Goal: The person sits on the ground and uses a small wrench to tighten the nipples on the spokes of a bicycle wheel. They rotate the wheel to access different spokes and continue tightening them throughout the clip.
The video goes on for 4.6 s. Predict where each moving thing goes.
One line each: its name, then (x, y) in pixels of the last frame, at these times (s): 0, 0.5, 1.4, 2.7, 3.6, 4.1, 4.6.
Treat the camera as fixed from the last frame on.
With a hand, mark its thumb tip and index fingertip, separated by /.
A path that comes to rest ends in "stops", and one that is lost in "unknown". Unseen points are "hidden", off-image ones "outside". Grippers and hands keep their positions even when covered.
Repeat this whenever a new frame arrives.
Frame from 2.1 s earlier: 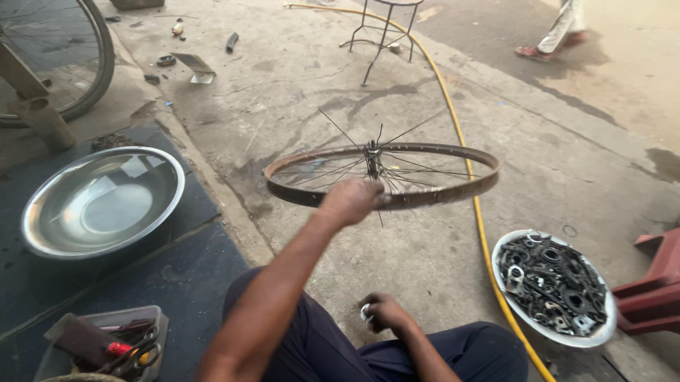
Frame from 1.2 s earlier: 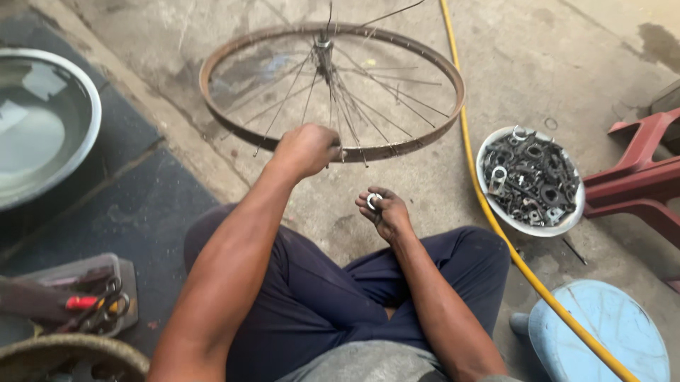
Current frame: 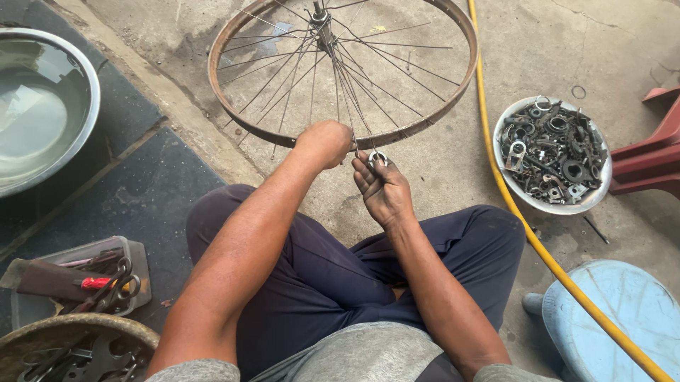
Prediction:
small round metal spoke wrench: (378, 160) (377, 173) (378, 162) (375, 165) (377, 165) (376, 165) (375, 174)

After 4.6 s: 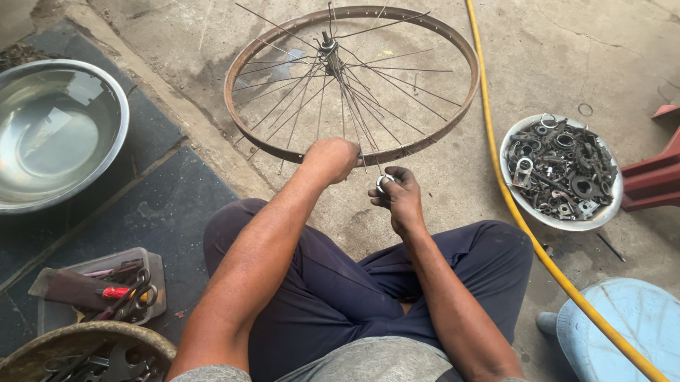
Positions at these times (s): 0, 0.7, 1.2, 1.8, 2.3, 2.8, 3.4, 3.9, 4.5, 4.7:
left hand: (353, 160)/(350, 157) (351, 161)/(350, 158) (351, 161)/(350, 157) (351, 148)/(351, 145) (377, 171)/(383, 160) (379, 169)/(384, 165) (376, 168)/(393, 162) (377, 174)/(393, 171) (374, 171)/(392, 164) (376, 167)/(391, 162)
right hand: (386, 180)/(389, 171) (384, 179)/(380, 168) (385, 180)/(386, 166) (389, 180)/(395, 169) (391, 176)/(401, 164) (393, 177)/(401, 168) (394, 168)/(392, 184) (377, 183)/(389, 182) (401, 165)/(383, 185) (396, 168)/(387, 180)

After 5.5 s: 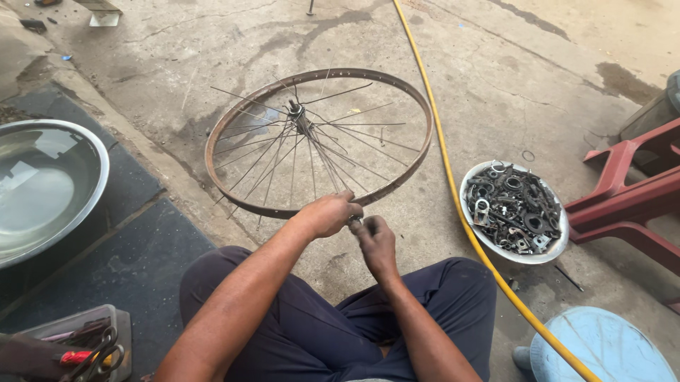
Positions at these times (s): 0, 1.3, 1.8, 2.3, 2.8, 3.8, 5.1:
left hand: (346, 220)/(359, 214) (344, 224)/(352, 221) (343, 220)/(352, 216) (339, 220)/(351, 215) (338, 222)/(347, 221) (341, 218)/(349, 216) (340, 224)/(348, 222)
right hand: (353, 222)/(360, 230) (339, 233)/(353, 237) (357, 215)/(343, 236) (343, 224)/(347, 233) (345, 226)/(352, 239) (337, 232)/(349, 237) (344, 227)/(346, 235)

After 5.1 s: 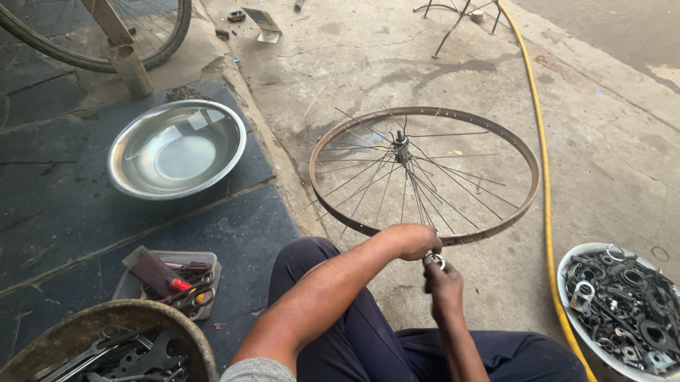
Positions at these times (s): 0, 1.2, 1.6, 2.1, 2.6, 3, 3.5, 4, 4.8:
rusty spoked bicycle wheel: (424, 173) (414, 169) stops
right hand: (429, 258)/(428, 266) (428, 259)/(440, 267) (458, 253)/(435, 263) (429, 255)/(432, 263) (457, 253)/(446, 257) (448, 253)/(438, 269) (427, 261)/(438, 266) (447, 253)/(433, 267) (457, 252)/(425, 262)

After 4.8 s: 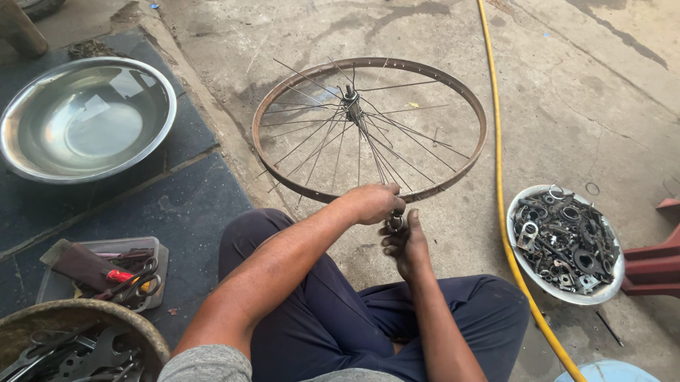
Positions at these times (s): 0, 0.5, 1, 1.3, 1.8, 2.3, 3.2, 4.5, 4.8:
small round metal spoke wrench: (395, 222) (397, 223) (400, 220) (407, 209) (414, 211) (409, 214) stops
left hand: (392, 212)/(399, 211) (389, 214)/(398, 212) (386, 212)/(399, 213) (401, 205)/(412, 203) (406, 209)/(415, 204) (403, 208)/(413, 204) (397, 205)/(411, 206) (392, 208)/(410, 207) (398, 214)/(406, 208)
right hand: (418, 210)/(387, 223) (410, 214)/(392, 232) (395, 220)/(401, 227) (402, 210)/(411, 215) (407, 213)/(417, 214) (416, 211)/(404, 221) (404, 215)/(413, 217) (399, 217)/(406, 218) (400, 216)/(407, 219)

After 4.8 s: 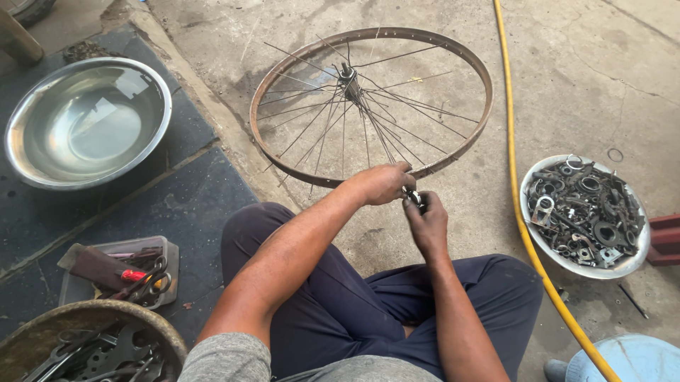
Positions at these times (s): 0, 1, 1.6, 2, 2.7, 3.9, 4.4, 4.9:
small round metal spoke wrench: (412, 197) (413, 198) (408, 201) (409, 202) (405, 201) (406, 204) (404, 219) (402, 204)
left hand: (404, 198)/(413, 191) (403, 196)/(410, 191) (399, 194)/(408, 192) (396, 200)/(406, 195) (396, 198)/(406, 194) (396, 194)/(410, 191) (395, 186)/(415, 180) (397, 191)/(417, 180)
right hand: (406, 200)/(414, 202) (410, 199)/(418, 199) (403, 209)/(406, 210) (407, 204)/(412, 203) (420, 196)/(392, 215) (406, 208)/(410, 202) (413, 204)/(399, 208) (409, 195)/(395, 202)

